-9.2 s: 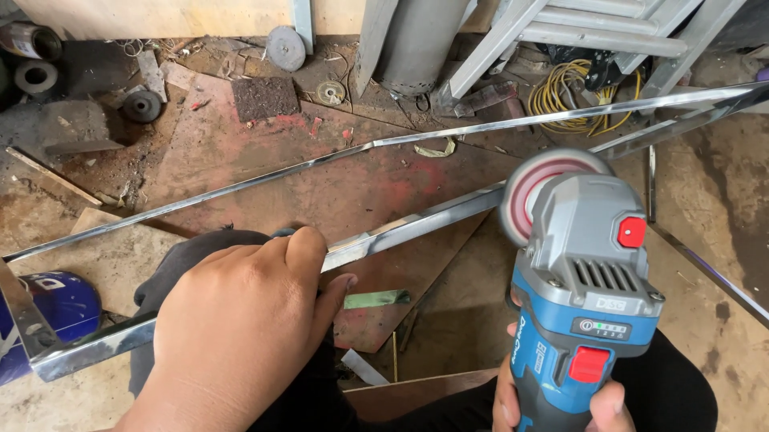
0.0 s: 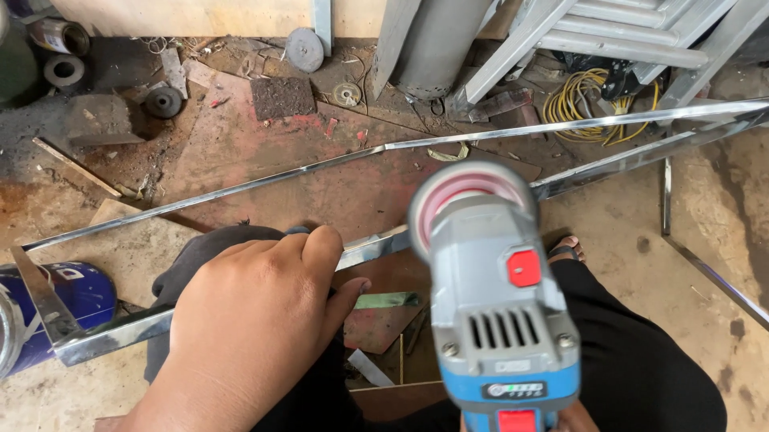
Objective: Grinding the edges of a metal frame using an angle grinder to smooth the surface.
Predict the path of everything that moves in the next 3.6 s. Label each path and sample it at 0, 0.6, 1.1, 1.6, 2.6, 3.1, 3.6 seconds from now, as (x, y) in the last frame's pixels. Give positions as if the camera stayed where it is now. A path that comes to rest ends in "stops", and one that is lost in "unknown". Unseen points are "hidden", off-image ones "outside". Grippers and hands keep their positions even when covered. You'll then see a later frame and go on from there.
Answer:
blue and grey cordless angle grinder: hidden hidden (598, 279) (672, 283) (609, 293) (606, 289) (597, 297)
long steel tube frame: (394, 241) (388, 245) (414, 235) stops

